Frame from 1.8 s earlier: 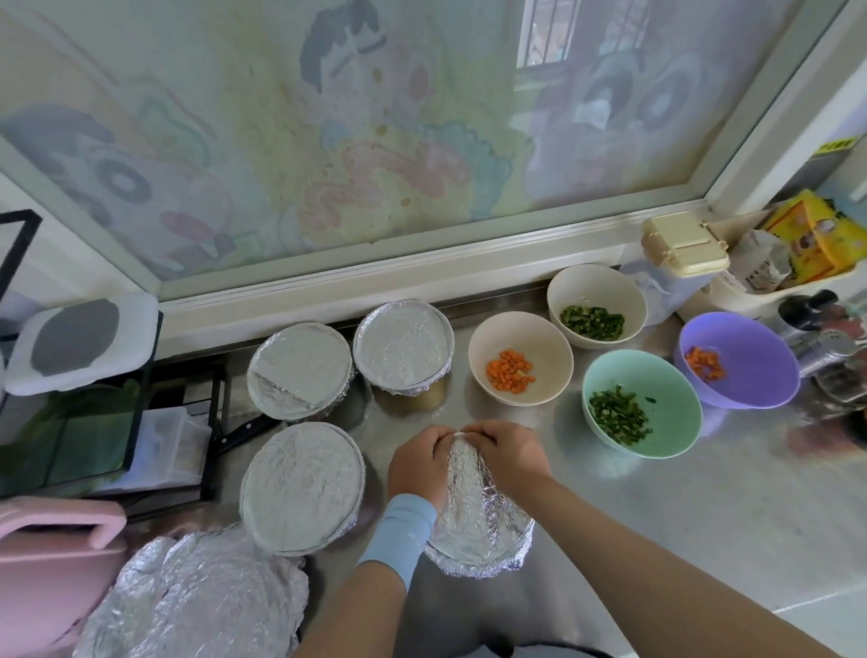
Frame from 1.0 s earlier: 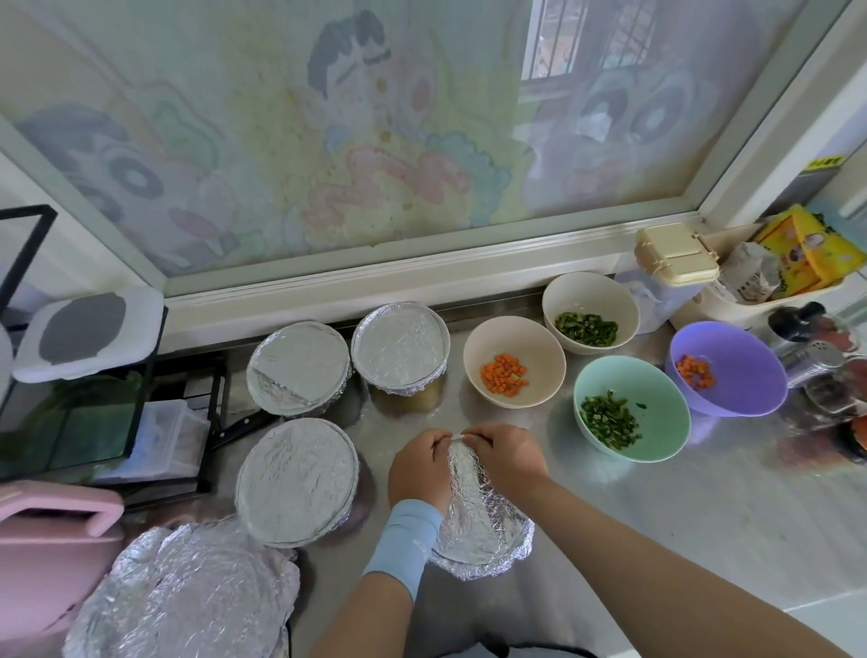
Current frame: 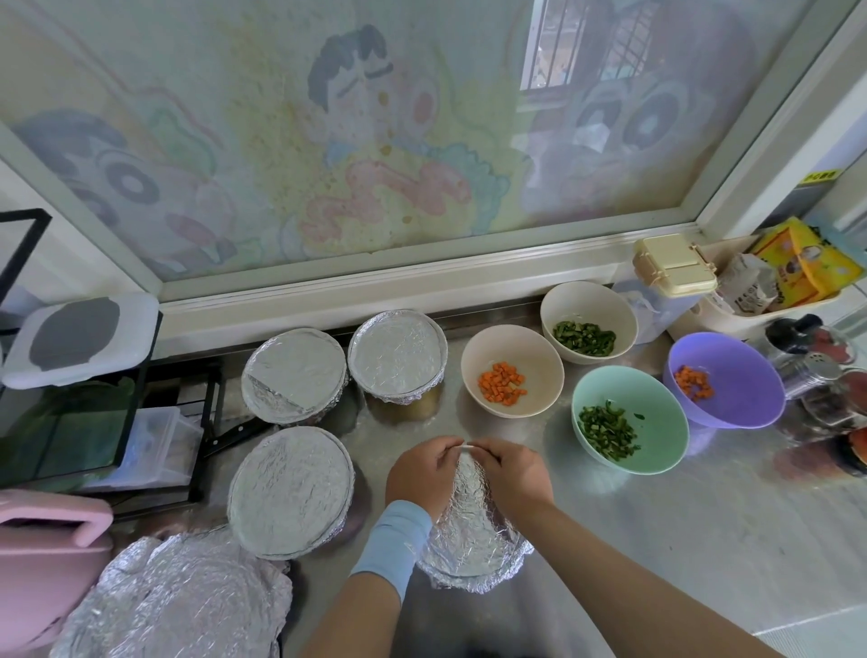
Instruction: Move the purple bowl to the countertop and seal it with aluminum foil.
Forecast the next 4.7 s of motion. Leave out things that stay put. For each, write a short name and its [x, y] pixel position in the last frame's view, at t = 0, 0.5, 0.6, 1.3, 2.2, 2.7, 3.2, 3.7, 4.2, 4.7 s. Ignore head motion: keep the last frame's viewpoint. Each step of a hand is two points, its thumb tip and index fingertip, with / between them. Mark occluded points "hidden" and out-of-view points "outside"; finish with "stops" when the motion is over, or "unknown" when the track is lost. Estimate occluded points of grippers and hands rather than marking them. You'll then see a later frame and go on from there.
left hand: [451, 446]/[461, 439] [433, 455]/[447, 452] [440, 452]/[455, 444] [463, 446]/[470, 445] [444, 443]/[452, 445] [463, 438]/[466, 441] [448, 447]/[452, 453] [450, 444]/[458, 447] [459, 441]/[467, 440] [470, 443]/[478, 443]

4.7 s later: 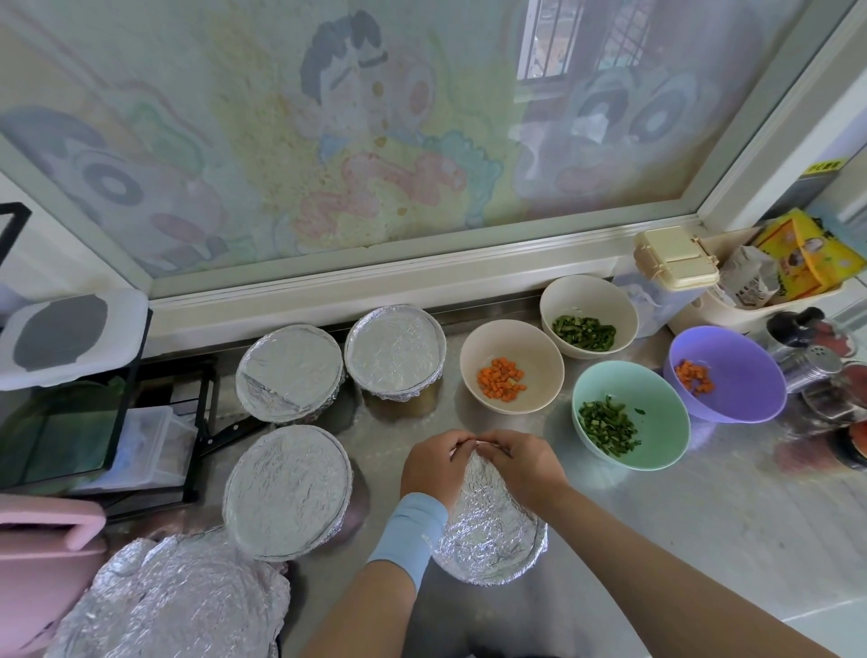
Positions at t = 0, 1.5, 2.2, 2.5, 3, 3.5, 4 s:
left hand: [470, 440]/[477, 441] [466, 445]/[470, 442] [458, 446]/[464, 444] [459, 447]/[463, 447] [439, 462]/[448, 463] [455, 448]/[462, 436] [458, 449]/[465, 452]

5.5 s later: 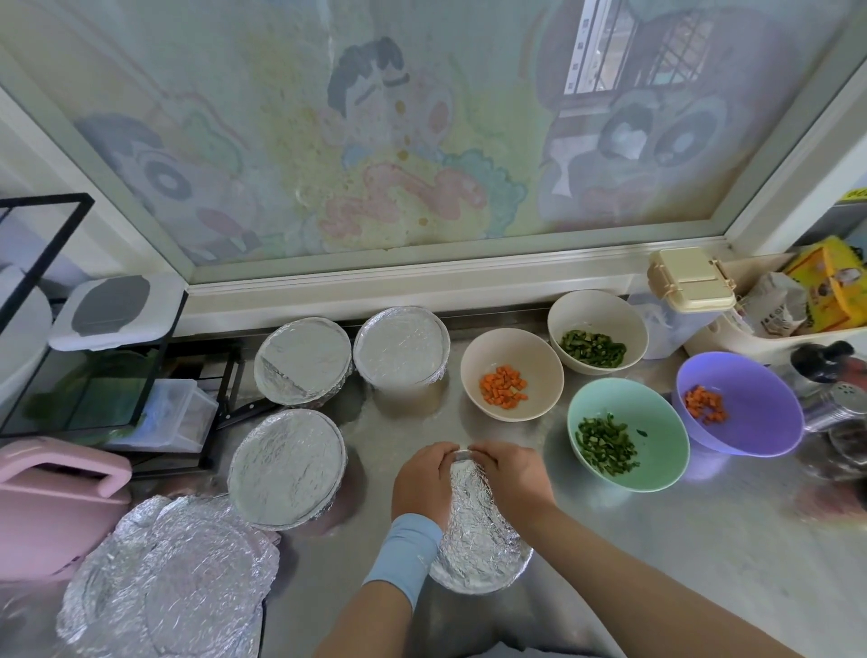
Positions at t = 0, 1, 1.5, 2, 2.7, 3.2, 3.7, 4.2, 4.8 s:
left hand: [446, 449]/[455, 444] [457, 492]/[446, 448] [457, 481]/[439, 441] [435, 481]/[425, 443] [469, 552]/[431, 499] [473, 569]/[433, 506] [443, 547]/[414, 491] [440, 501]/[408, 469] [452, 449]/[460, 439]
right hand: [475, 452]/[469, 453] [520, 465]/[510, 443] [510, 488]/[507, 455] [498, 498]/[514, 452] [492, 539]/[512, 476] [497, 531]/[503, 470] [503, 536]/[519, 488] [500, 531]/[520, 476] [480, 452]/[468, 443]

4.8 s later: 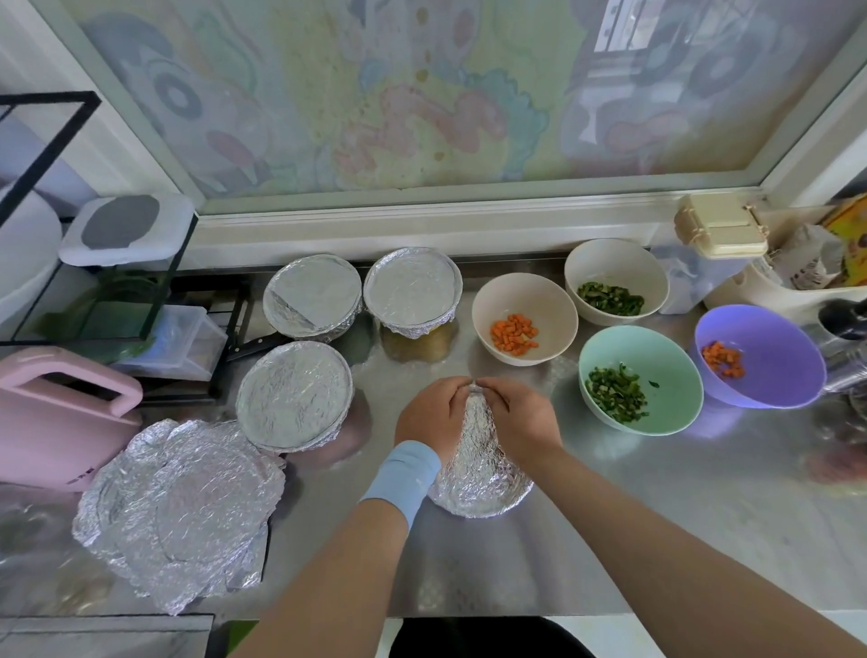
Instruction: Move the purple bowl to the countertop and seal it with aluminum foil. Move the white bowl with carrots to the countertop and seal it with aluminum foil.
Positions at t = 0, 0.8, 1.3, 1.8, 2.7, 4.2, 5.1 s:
foil-covered purple bowl: [477, 454] [478, 457] [467, 445] [455, 441] [438, 402] [431, 411] [431, 411]
white bowl with carrots: [524, 319] [524, 319] [524, 319] [524, 319] [524, 319] [504, 324] [427, 520]
left hand: [460, 385]/[468, 377] [444, 379]/[459, 389] [413, 426]/[410, 415] [378, 420]/[407, 435] [420, 389]/[397, 359] [464, 286]/[457, 270] [360, 501]/[361, 519]
right hand: [488, 389]/[476, 380] [478, 388]/[468, 387] [507, 405]/[499, 380] [493, 409]/[501, 385] [483, 426]/[471, 431] [564, 335]/[566, 330] [431, 521]/[438, 522]

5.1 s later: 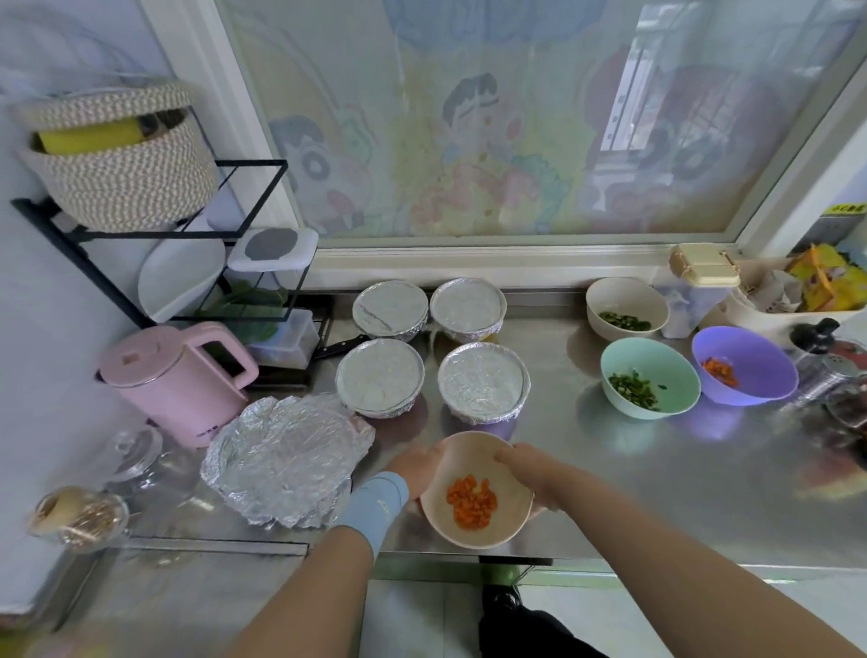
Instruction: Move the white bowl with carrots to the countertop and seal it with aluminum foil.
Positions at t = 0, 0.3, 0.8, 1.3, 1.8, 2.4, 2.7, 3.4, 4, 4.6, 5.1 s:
foil-covered purple bowl: [484, 384] [484, 384] [497, 379] [539, 357] [553, 335] [548, 311] stops
white bowl with carrots: [477, 490] [478, 492] [470, 509] [470, 509] [470, 509] [470, 509] [470, 509] [487, 474] [520, 414] [523, 403] [523, 403]
aluminum foil sheet: [287, 459] [287, 459] [287, 459] [287, 459] [287, 459] [287, 459] [287, 459] [287, 459] [287, 459] [318, 462] [320, 471]
left hand: [440, 439]/[435, 464] [443, 426]/[440, 435] [474, 373]/[454, 368] [517, 358]/[504, 358] [526, 333]/[516, 329] [530, 312]/[520, 307] [515, 329]/[519, 340] [474, 414]/[463, 415] [489, 353]/[484, 349] [288, 422]/[293, 416] [252, 468]/[255, 452]
right hand: [495, 456]/[497, 464] [511, 433]/[523, 439] [537, 390]/[529, 394] [542, 378]/[552, 346] [562, 366]/[559, 360] [566, 344]/[561, 330] [533, 342]/[531, 341] [513, 414]/[500, 409] [515, 355]/[505, 348] [325, 418]/[311, 420] [343, 469]/[294, 437]

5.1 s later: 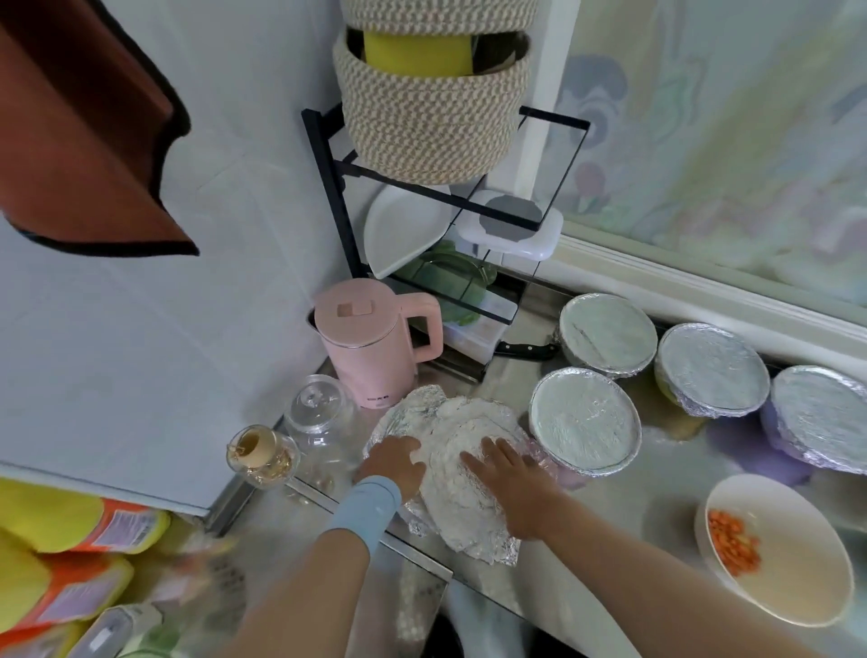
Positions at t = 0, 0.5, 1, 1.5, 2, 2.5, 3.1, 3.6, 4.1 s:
aluminum foil sheet: [463, 475] [459, 466] [619, 391] [543, 474] [485, 521] [461, 420] [582, 408] [776, 436] [747, 521]
crumpled aluminum foil sheets: [404, 419] [404, 419] [404, 419] [404, 419] [422, 520] [416, 500] [470, 467] stops
left hand: [419, 464]/[419, 441] [399, 380]/[421, 381] [592, 372]/[567, 349] [480, 435]/[488, 446] [433, 521]/[422, 480] [408, 429]/[386, 410] [537, 390]/[541, 393] [746, 431]/[749, 436] [749, 527]/[751, 512]
right hand: [513, 509]/[468, 448] [501, 413]/[500, 428] [684, 396]/[696, 423] [606, 478]/[606, 484] [525, 510]/[524, 510] [518, 406]/[517, 424] [653, 429]/[652, 433] outside outside

